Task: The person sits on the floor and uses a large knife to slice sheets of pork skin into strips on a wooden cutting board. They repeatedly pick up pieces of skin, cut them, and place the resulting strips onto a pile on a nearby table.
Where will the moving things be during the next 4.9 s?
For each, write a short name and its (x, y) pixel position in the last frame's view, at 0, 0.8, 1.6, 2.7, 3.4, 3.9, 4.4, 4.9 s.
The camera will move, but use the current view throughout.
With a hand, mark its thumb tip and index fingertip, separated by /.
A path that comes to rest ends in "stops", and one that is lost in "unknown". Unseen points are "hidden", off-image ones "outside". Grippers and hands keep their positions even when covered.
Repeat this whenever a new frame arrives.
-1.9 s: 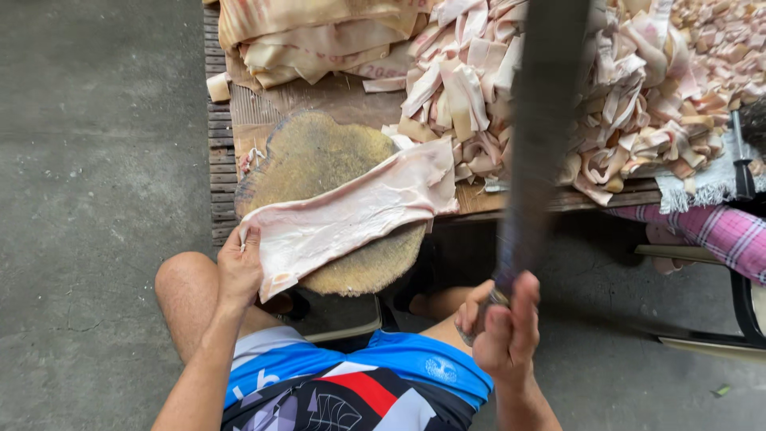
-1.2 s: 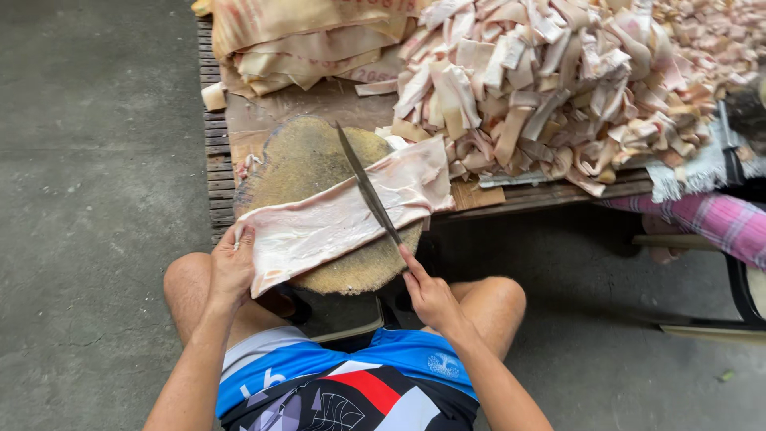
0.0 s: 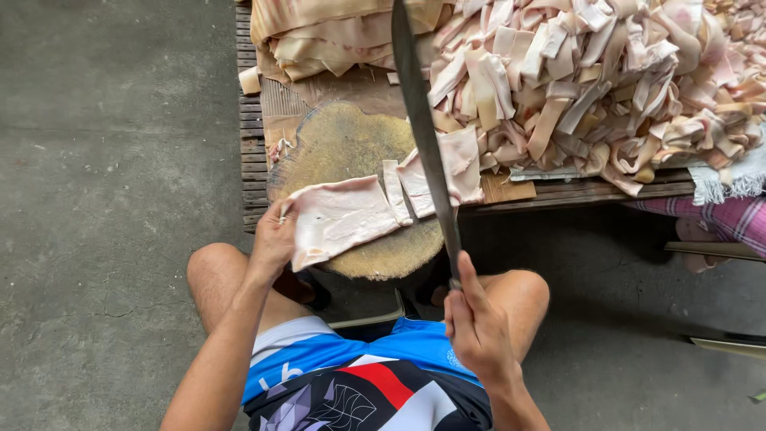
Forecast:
large knife: (429, 150) (448, 147) (357, 202) (438, 158) (341, 192) (369, 224) (500, 217) (506, 224)
long pinkish pork skin sheet: (341, 217) (356, 207) (358, 208) (366, 196) (370, 192) (389, 190) (372, 210) (347, 221)
left hand: (296, 203)/(304, 201) (312, 201)/(318, 200) (303, 198)/(304, 198) (292, 206)/(295, 199) (342, 213)/(331, 209) (330, 211)/(326, 194) (333, 245)/(421, 220) (335, 219)/(351, 207)
right hand: (453, 294)/(463, 254) (438, 308)/(454, 276) (392, 283)/(392, 250) (424, 312)/(437, 280) (382, 285)/(382, 245) (412, 321)/(417, 276) (481, 302)/(479, 268) (480, 301)/(479, 270)

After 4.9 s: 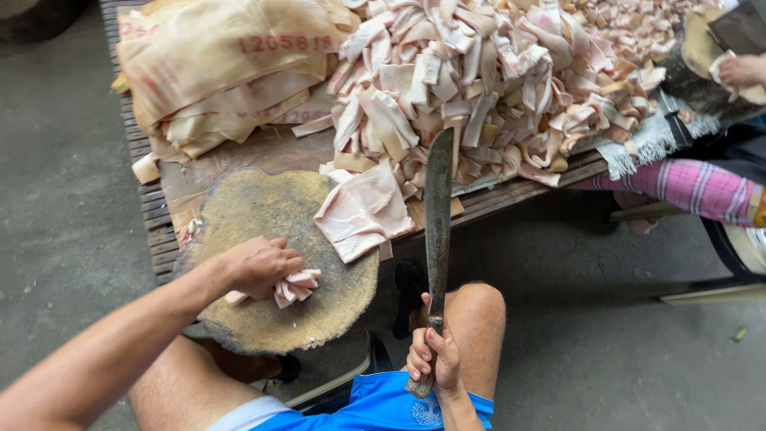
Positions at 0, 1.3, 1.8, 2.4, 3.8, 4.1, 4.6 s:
large knife: (437, 245) (414, 242) (307, 236) (336, 196) (311, 251) (327, 207) (314, 229)
short pinkish pork skin piece: (364, 212) (330, 252) (283, 270) (286, 273) (289, 273) (292, 272) (290, 265)
left hand: (273, 287)/(288, 269) (286, 277)/(277, 263) (237, 282)/(242, 268) (237, 285)/(241, 271) (245, 280)/(250, 267) (253, 272)/(257, 260) (249, 271)/(249, 268)
right hand: (432, 328)/(426, 295) (425, 331)/(420, 297) (357, 329)/(352, 296) (374, 334)/(375, 306) (357, 327)/(349, 296) (382, 347)/(381, 307) (364, 320)/(358, 284)

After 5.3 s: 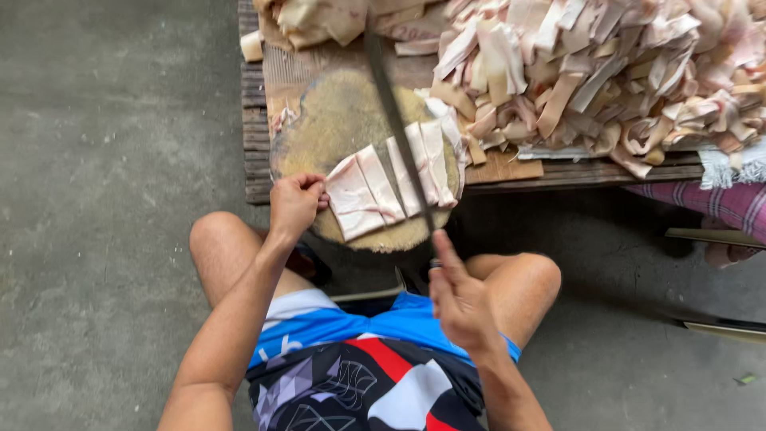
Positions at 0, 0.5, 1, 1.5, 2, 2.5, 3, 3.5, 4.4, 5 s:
large knife: (403, 144) (365, 186) (501, 199) (534, 220) (548, 216) (603, 248) (489, 211) (501, 209) (603, 255) (478, 231)
short pinkish pork skin piece: (381, 184) (397, 178) (414, 183) (425, 198) (434, 190) (650, 57) hidden hidden hidden hidden
wide stamped pork skin sheet: outside outside outside outside outside outside (364, 33) (373, 11) (516, 121) (431, 222)
left hand: (319, 183)/(323, 180) (315, 184)/(314, 187) (316, 179)/(340, 190) (393, 219)/(451, 207) (419, 202)/(431, 191) (659, 71)/(637, 69) (306, 42)/(261, 34) (311, 26)/(281, 17) (428, 105)/(424, 112) (401, 199)/(394, 199)
right hand: (434, 281)/(440, 240) (400, 276)/(405, 245) (498, 286)/(510, 255) (518, 297)/(524, 269) (532, 286)/(540, 263) (538, 272)/(549, 253) (491, 244)/(495, 222) (489, 249)/(495, 225) (549, 335)/(560, 306) (472, 304)/(483, 275)

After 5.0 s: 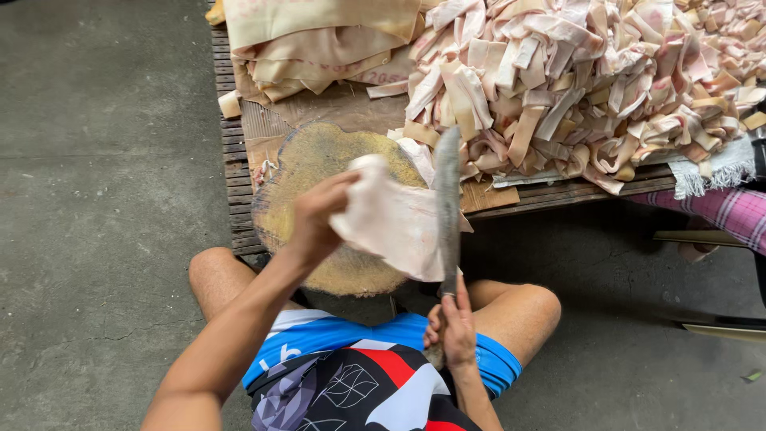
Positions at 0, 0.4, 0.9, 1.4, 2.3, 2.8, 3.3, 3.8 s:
large knife: (448, 227) (557, 228) (388, 191) (379, 189) (502, 154) (352, 209) (341, 205) (323, 202)
wide stamped pork skin sheet: (395, 221) (570, 190) (351, 192) (333, 191) (329, 201) (309, 202) (312, 200) (265, 229)
left hand: (365, 203)/(357, 203) (565, 121)/(565, 108) (260, 241)/(249, 226) (265, 218)/(263, 214) (260, 233)/(251, 212) (243, 231)/(238, 213) (244, 232)/(239, 213) (254, 240)/(250, 222)
right hand: (447, 298)/(457, 269) (527, 312)/(542, 282) (413, 274)/(422, 241) (406, 269)/(408, 238) (466, 300)/(472, 258) (395, 292)/(390, 263) (379, 285)/(376, 253) (360, 284)/(357, 252)

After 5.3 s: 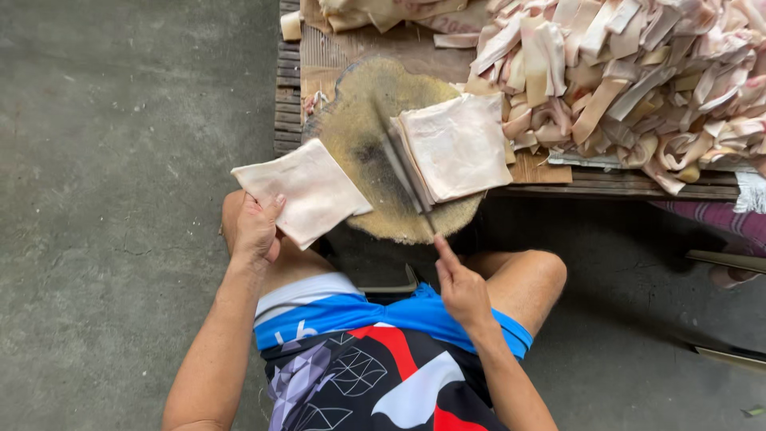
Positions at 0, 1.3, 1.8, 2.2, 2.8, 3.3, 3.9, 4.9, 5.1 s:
large knife: (407, 174) (436, 157) (392, 149) (375, 170) (406, 137) (391, 158) (386, 175) (383, 175) (399, 143)
wide stamped pork skin sheet: (305, 192) (332, 205) (357, 191) (352, 188) (357, 185) (351, 183) (345, 190) (370, 184) (363, 184)
left hand: (285, 199)/(276, 177) (316, 207)/(317, 193) (331, 177)/(330, 169) (325, 179)/(321, 171) (323, 193)/(316, 184) (325, 195)/(321, 187) (329, 192)/(321, 184) (347, 197)/(341, 198) (344, 197)/(342, 198)
right hand: (437, 265)/(438, 236) (438, 271)/(449, 237) (429, 275)/(433, 236) (404, 269)/(402, 238) (441, 281)/(450, 241) (421, 259)/(425, 225) (418, 265)/(421, 234) (407, 272)/(411, 238) (430, 280)/(437, 241)

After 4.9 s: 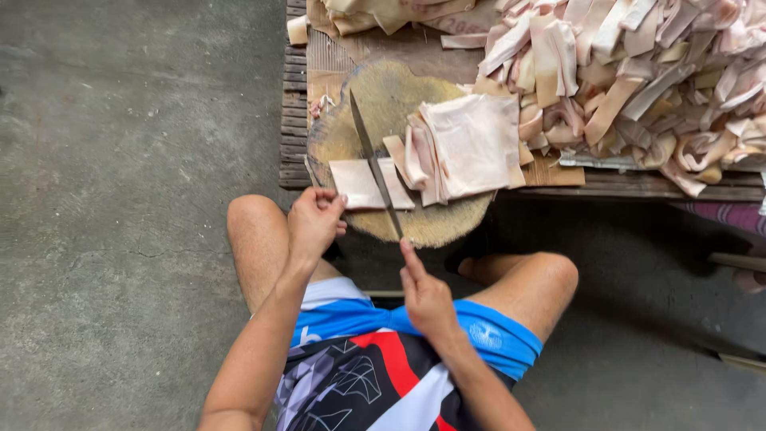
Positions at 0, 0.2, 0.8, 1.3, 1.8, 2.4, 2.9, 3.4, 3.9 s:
large knife: (377, 174) (390, 141) (422, 158) (553, 206) (548, 208) (537, 209) (523, 196) (565, 196) (566, 205)
wide stamped pork skin sheet: (365, 183) (359, 184) (380, 172) (417, 177) (416, 180) (401, 171) (394, 124) hidden hidden
square pale pork skin piece: (472, 145) (472, 145) (472, 145) (472, 145) (472, 145) (472, 145) (472, 145) (472, 145) (551, 121)
left hand: (343, 197)/(336, 198) (339, 197)/(338, 198) (340, 187)/(363, 154) (389, 191)/(434, 156) (392, 188)/(424, 159) (384, 182)/(394, 161) (403, 142)/(395, 123) outside (469, 169)/(462, 135)
right hand: (403, 271)/(406, 237) (425, 278)/(430, 239) (442, 272)/(450, 237) (525, 280)/(510, 261) (516, 283)/(501, 265) (511, 275)/(498, 259) (500, 268)/(486, 252) (519, 268)/(512, 252) (520, 273)/(519, 255)

